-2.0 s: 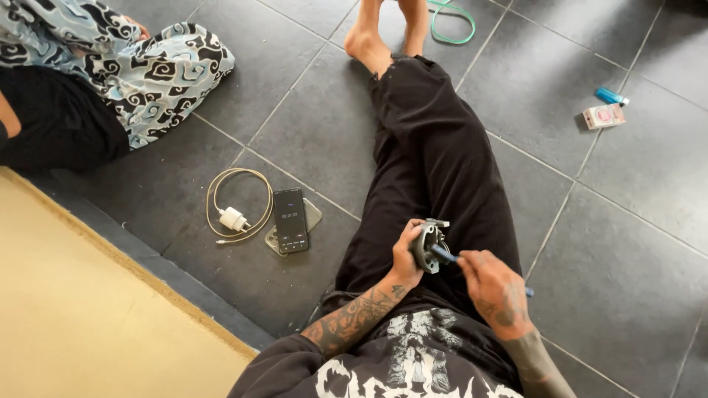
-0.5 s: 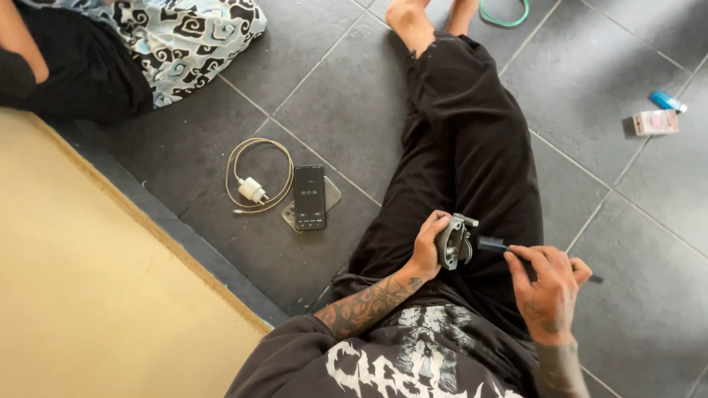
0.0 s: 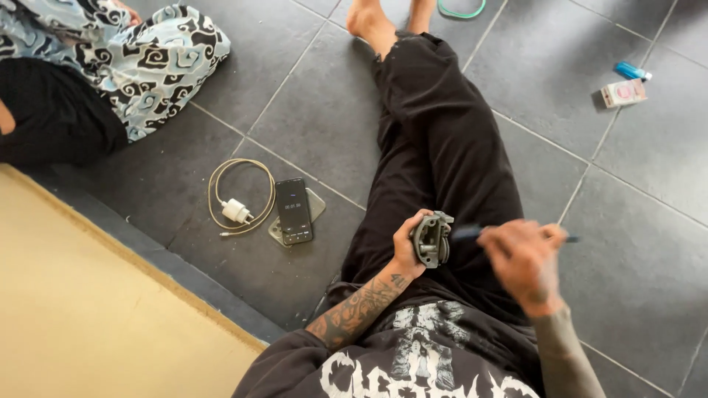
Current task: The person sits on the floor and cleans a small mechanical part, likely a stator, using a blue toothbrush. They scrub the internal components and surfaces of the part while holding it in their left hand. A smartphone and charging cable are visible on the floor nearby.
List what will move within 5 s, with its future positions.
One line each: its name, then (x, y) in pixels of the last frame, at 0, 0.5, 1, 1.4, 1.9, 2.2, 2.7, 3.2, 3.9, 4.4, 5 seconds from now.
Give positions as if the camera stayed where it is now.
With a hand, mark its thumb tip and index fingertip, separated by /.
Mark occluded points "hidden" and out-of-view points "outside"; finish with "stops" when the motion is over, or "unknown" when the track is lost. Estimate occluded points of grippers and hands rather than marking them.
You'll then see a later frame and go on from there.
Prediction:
grey metal mechanical part: (431, 240) (430, 243) (425, 238) (427, 239) (425, 237) (426, 238) (428, 254) (423, 255) (417, 229) (446, 234) (559, 235)
blue toothbrush: (503, 234) (477, 241) (471, 245) (495, 230) (478, 224) (478, 222) (487, 234) (499, 240) (456, 228) (507, 244) (559, 260)
left hand: (421, 212)/(434, 217) (420, 213)/(433, 217) (415, 211)/(430, 214) (417, 209)/(428, 213) (412, 212)/(425, 213) (413, 215)/(427, 215) (414, 224)/(440, 235) (410, 220)/(434, 236) (399, 212)/(420, 209) (461, 242)/(452, 222) (580, 250)/(558, 222)
right hand: (483, 235)/(485, 238) (460, 254)/(458, 252) (447, 254)/(449, 252) (465, 226)/(471, 229) (456, 221)/(460, 221) (456, 220)/(458, 219) (462, 233)/(467, 235) (476, 236)/(483, 243) (441, 225)/(438, 220) (468, 252)/(466, 239) (559, 265)/(569, 270)

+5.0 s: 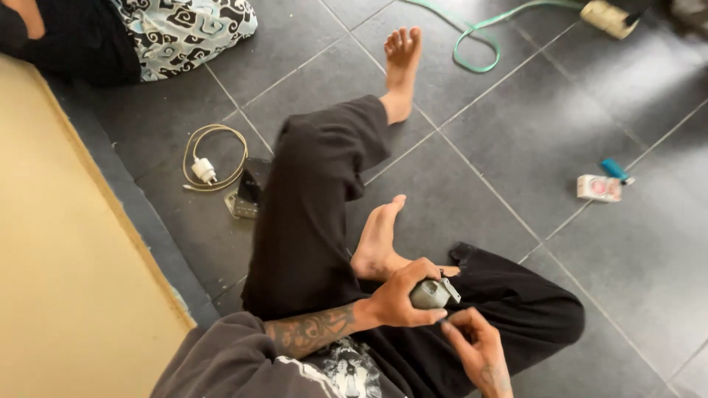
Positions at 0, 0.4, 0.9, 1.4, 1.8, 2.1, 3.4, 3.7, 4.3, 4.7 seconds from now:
grey metal mechanical part: (433, 293) (438, 292) (430, 310) (476, 372) (458, 318) (454, 219) (385, 164) (384, 167) (380, 167) (385, 170)
blue toothbrush: (445, 321) hidden hidden hidden hidden (467, 285) (466, 206) (471, 206) (475, 208) (459, 215)
left hand: (444, 313)/(437, 281) (449, 306)/(442, 278) (450, 323)/(430, 294) (483, 397)/(476, 353) (457, 340)/(468, 307) (462, 241)/(465, 205) (399, 175)/(382, 153) (400, 182)/(382, 157) (391, 173)/(381, 159) (396, 177)/(386, 161)
right hand: (442, 325)/(449, 333) (442, 311)/(449, 308) (449, 320)/(463, 323) (479, 350)/(467, 340) (467, 330)/(479, 332) (463, 248)/(471, 263) (454, 201)/(458, 196) (456, 204)/(461, 201) (464, 201)/(468, 197) (449, 209)/(452, 205)

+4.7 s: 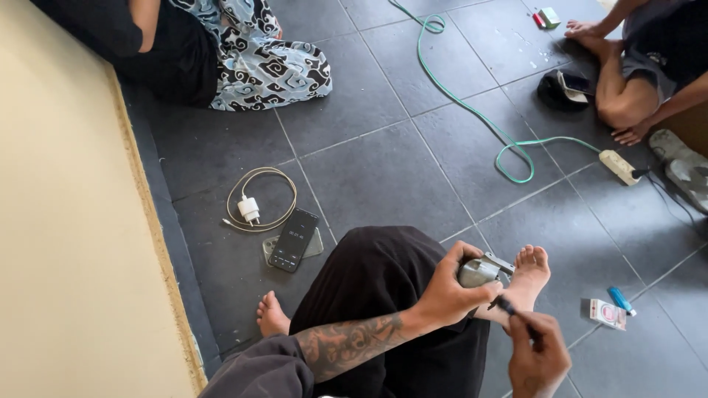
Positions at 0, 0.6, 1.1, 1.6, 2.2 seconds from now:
grey metal mechanical part: (481, 274) (479, 272) (478, 269) (480, 271) (463, 237)
blue toothbrush: (525, 326) (532, 330) (531, 317) (531, 316) (535, 269)
left hand: (495, 286)/(480, 265) (494, 274)/(477, 262) (494, 271)/(477, 259) (497, 277)/(479, 263) (477, 241)/(458, 228)
right hand: (515, 317)/(520, 315) (521, 318)/(526, 317) (526, 312)/(531, 311) (528, 312)/(529, 308) (536, 267)/(546, 260)

